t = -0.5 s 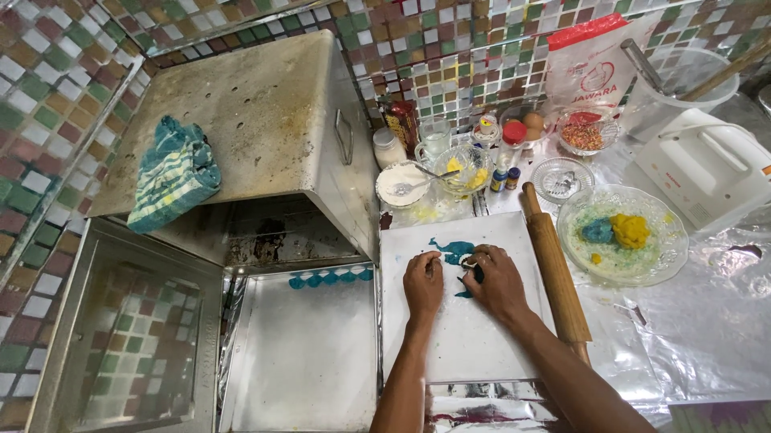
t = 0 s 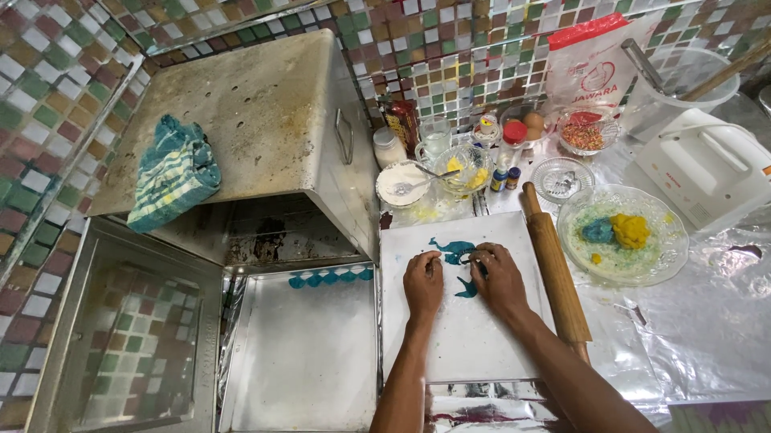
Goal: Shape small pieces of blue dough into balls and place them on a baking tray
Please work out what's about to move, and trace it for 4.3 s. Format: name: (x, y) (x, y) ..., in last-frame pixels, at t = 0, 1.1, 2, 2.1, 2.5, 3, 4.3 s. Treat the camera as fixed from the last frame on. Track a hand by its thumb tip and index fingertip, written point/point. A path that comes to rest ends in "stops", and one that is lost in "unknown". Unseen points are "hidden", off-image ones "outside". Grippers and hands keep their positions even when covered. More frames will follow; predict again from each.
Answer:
right hand: (474, 262)/(471, 259) (463, 254)/(463, 251) (465, 255)/(467, 244) stops

